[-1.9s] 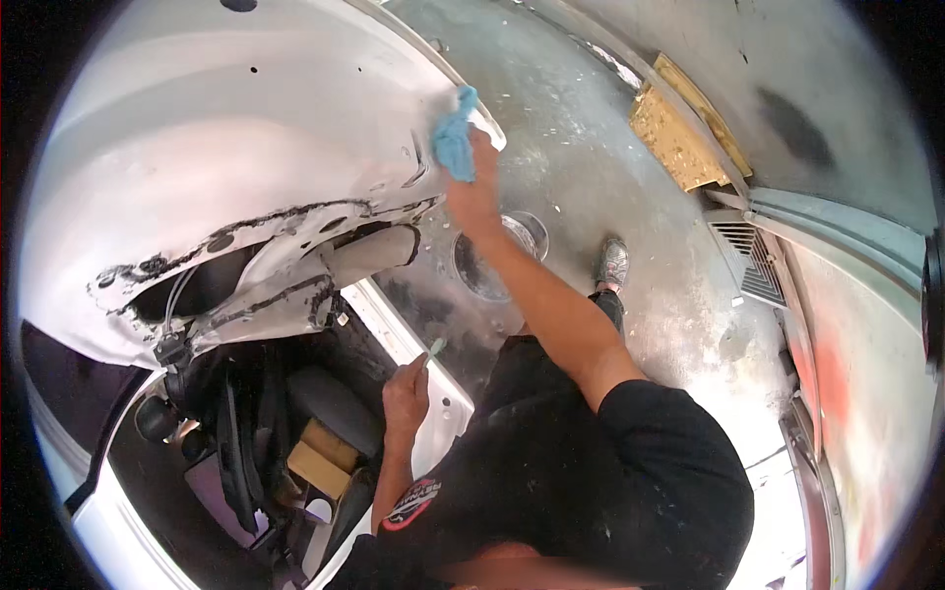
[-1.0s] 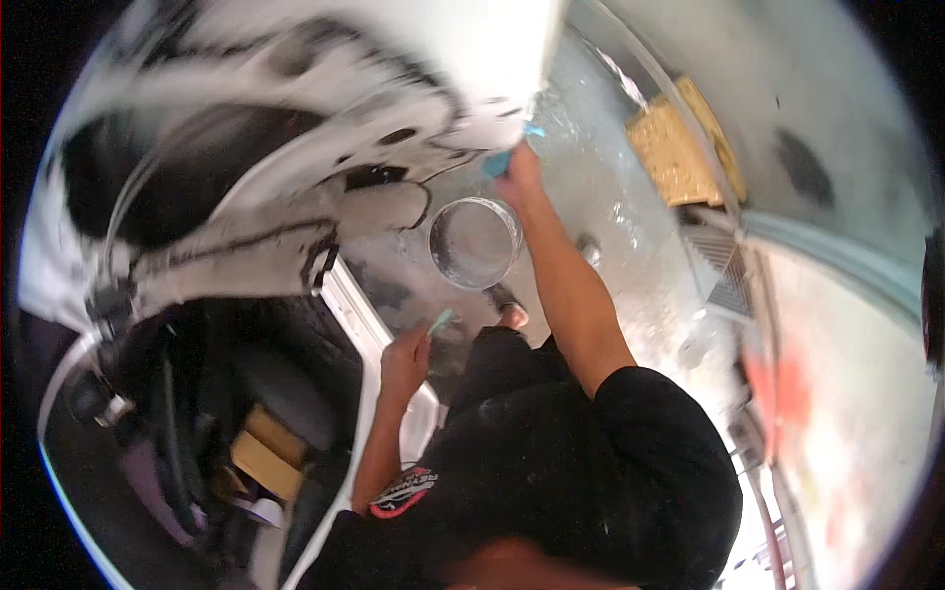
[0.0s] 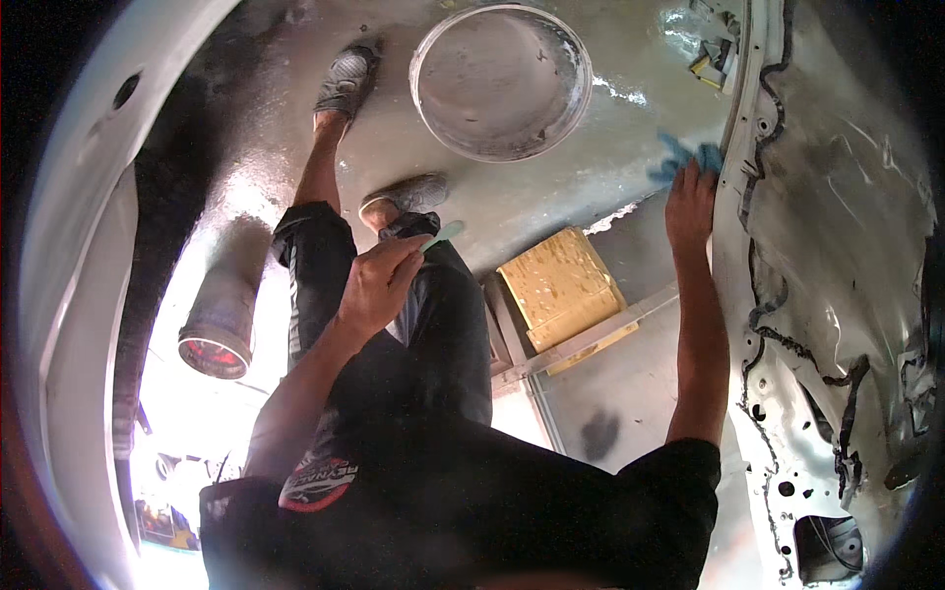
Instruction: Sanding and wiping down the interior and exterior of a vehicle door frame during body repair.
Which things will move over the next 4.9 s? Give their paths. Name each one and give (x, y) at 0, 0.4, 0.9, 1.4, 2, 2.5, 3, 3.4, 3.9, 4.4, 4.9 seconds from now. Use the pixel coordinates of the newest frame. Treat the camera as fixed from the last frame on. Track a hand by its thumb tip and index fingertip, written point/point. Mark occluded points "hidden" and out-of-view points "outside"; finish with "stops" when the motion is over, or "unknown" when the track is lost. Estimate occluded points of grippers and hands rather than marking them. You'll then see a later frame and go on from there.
blue cloth: (688, 159) (702, 85) (600, 174) (512, 125) (615, 173) (739, 156) (781, 71) hidden hidden hidden hidden
green toothbrush: (436, 239) (402, 215) (469, 171) (549, 131) (620, 219) (625, 246) hidden hidden hidden (631, 230) (616, 194)
left hand: (418, 259)/(427, 243) (389, 236)/(397, 217) (470, 169)/(480, 162) (537, 150)/(536, 134) (618, 143)/(615, 132) (735, 187)/(737, 148) (771, 86)/(771, 55) unknown
right hand: (683, 183)/(690, 169) (701, 119)/(703, 98) (601, 193)/(603, 182) (511, 189)/(528, 160) (621, 242)/(627, 206) (624, 279)/(622, 265) (644, 271)/(635, 264) (643, 254)/(636, 262) (640, 256)/(629, 254) (631, 249)/(624, 240) (618, 225)/(613, 214)

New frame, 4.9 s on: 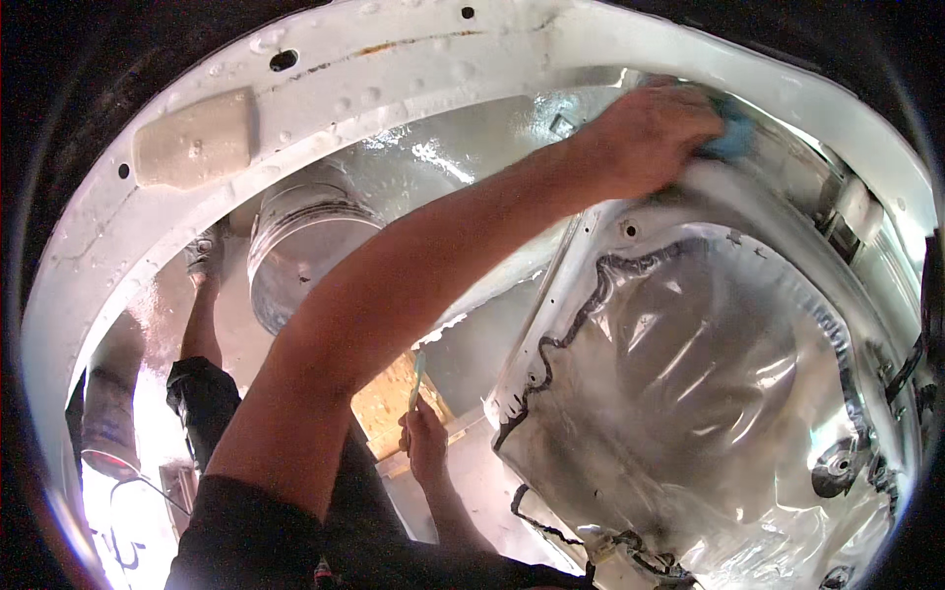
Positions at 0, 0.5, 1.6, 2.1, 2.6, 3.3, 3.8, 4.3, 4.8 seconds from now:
blue cloth: (725, 133) (669, 143) (783, 203) (865, 275) (875, 307) (456, 294) (353, 329) (302, 325) (274, 328)
green toothbrush: (416, 383) (417, 389) (416, 393) (409, 390) (447, 494) hidden (825, 238) (716, 140) (669, 97)
left hand: (708, 146)/(728, 138) (649, 159)/(658, 149) (780, 222)/(781, 207) (832, 331)/(861, 335) (846, 360)/(878, 367) (440, 307)/(468, 284) (339, 339)/(348, 311) (291, 337)/(300, 313) (263, 340)/(269, 317)
right hand: (415, 415)/(415, 399) (414, 418)/(415, 400) (413, 426)/(416, 405) (411, 428)/(412, 405) (481, 549)/(491, 516) unknown

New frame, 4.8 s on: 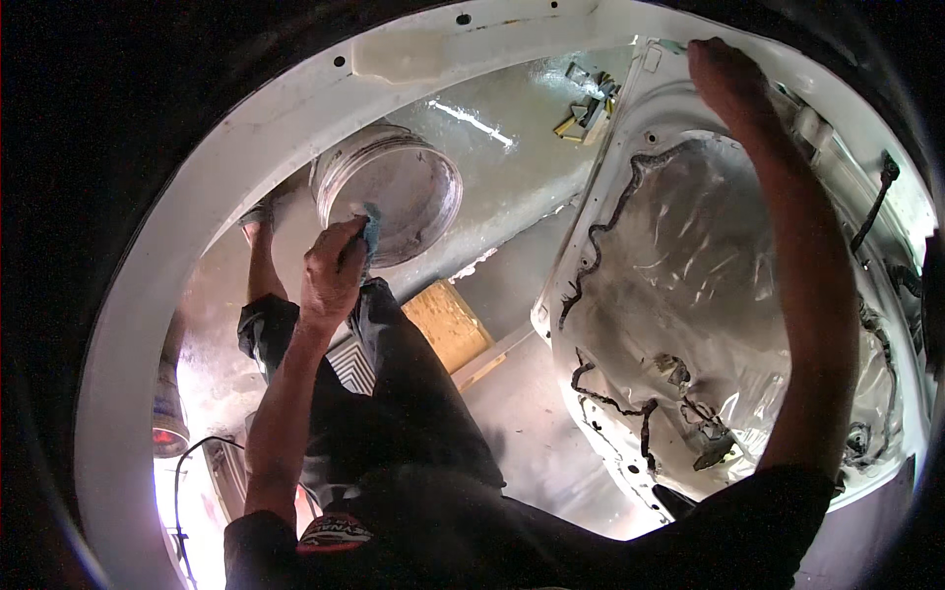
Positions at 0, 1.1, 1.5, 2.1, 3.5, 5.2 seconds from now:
blue cloth: (368, 236) (328, 248) (321, 253) (321, 250) (316, 246) (349, 269)
green toothbrush: (678, 49) (638, 101) (659, 44) (672, 48) (690, 79) (630, 117)
left hand: (357, 247)/(362, 227) (318, 254)/(320, 232) (311, 258)/(311, 238) (316, 257)/(317, 236) (311, 252)/(311, 234) (345, 269)/(349, 255)
right hand: (710, 64)/(713, 59) (649, 73)/(653, 73) (675, 54)/(678, 50) (679, 64)/(681, 59) (666, 70)/(662, 66) (569, 154)/(585, 147)

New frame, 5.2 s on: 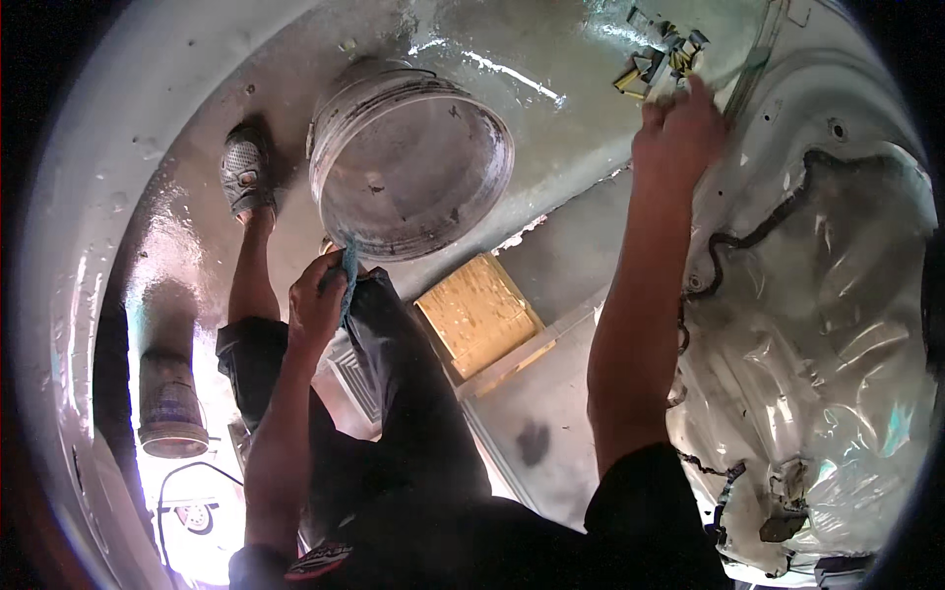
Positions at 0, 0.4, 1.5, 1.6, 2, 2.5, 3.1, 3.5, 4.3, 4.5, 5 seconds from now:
blue cloth: (349, 276) (337, 275) (348, 290) (358, 293) (361, 293) (362, 297) (358, 297) (355, 297) (638, 283) (657, 253) (662, 245)
green toothbrush: (734, 72) (726, 57) (667, 172) (636, 249) (622, 280) (598, 307) (639, 250) (640, 266) (583, 325) (570, 338) (540, 366)
left hand: (342, 277)/(347, 257) (328, 282)/(333, 263) (344, 297)/(345, 279) (350, 299)/(351, 282) (356, 298)/(356, 282) (354, 304)/(354, 286) (354, 304)/(353, 285) (349, 302)/(351, 283) (631, 309)/(634, 281) (658, 261)/(666, 242) (656, 252)/(663, 233)
right hand: (651, 112)/(669, 105) (653, 76)/(667, 68) (638, 205)/(628, 194) (618, 257)/(611, 245) (603, 281)/(599, 275) (591, 309)/(583, 304) (599, 259)/(597, 254) (616, 287)/(614, 277) (558, 350)/(551, 340) (551, 363)/(542, 356) (538, 377)/(529, 370)

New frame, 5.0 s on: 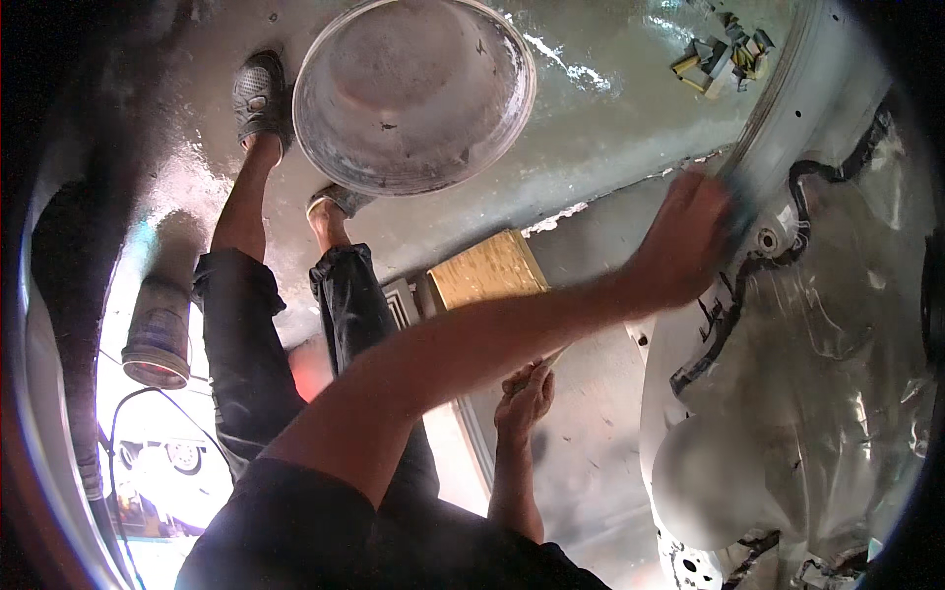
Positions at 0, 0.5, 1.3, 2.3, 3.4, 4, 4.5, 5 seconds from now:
blue cloth: (731, 209) (684, 244) (658, 273) (578, 274) (412, 116) (382, 63) stops
green toothbrush: (549, 357) hidden hidden hidden (380, 83) hidden hidden hidden
left hand: (721, 220)/(734, 191) (696, 260)/(698, 221) (670, 317)/(668, 301) (612, 296)/(617, 288) (402, 100)/(386, 111) (385, 137)/(385, 114) (142, 396)/(114, 374) unknown
right hand: (544, 371)/(536, 360) (533, 370)/(530, 359) (537, 388)/(526, 379) (522, 340)/(511, 332) (385, 136)/(390, 118) (486, 256)/(491, 237) (631, 373)/(619, 358) (682, 421)/(695, 403)

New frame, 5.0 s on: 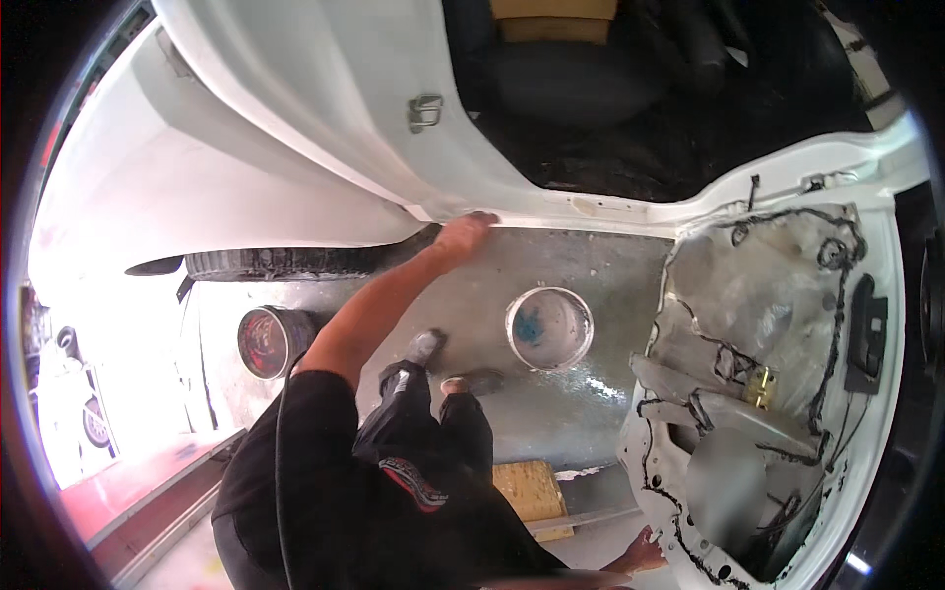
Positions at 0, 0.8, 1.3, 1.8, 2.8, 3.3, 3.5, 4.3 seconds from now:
white car door: (760, 376) (760, 376) (760, 376) (735, 457) (764, 439) (720, 285) (688, 273) (656, 217)
left hand: (489, 237)/(497, 224) (595, 226)/(609, 216) (584, 270)/(595, 267) (520, 333)/(538, 323) (563, 503)/(574, 490) (557, 511)/(566, 496) (556, 509)/(559, 495) (508, 469)/(492, 462)
right hand: (665, 542)/(675, 533) (638, 566)/(647, 562) (639, 553)/(646, 547) (631, 525)/(642, 528) (621, 526)/(610, 526) (606, 535)/(614, 519) (630, 527)/(632, 521) (670, 499)/(669, 501)

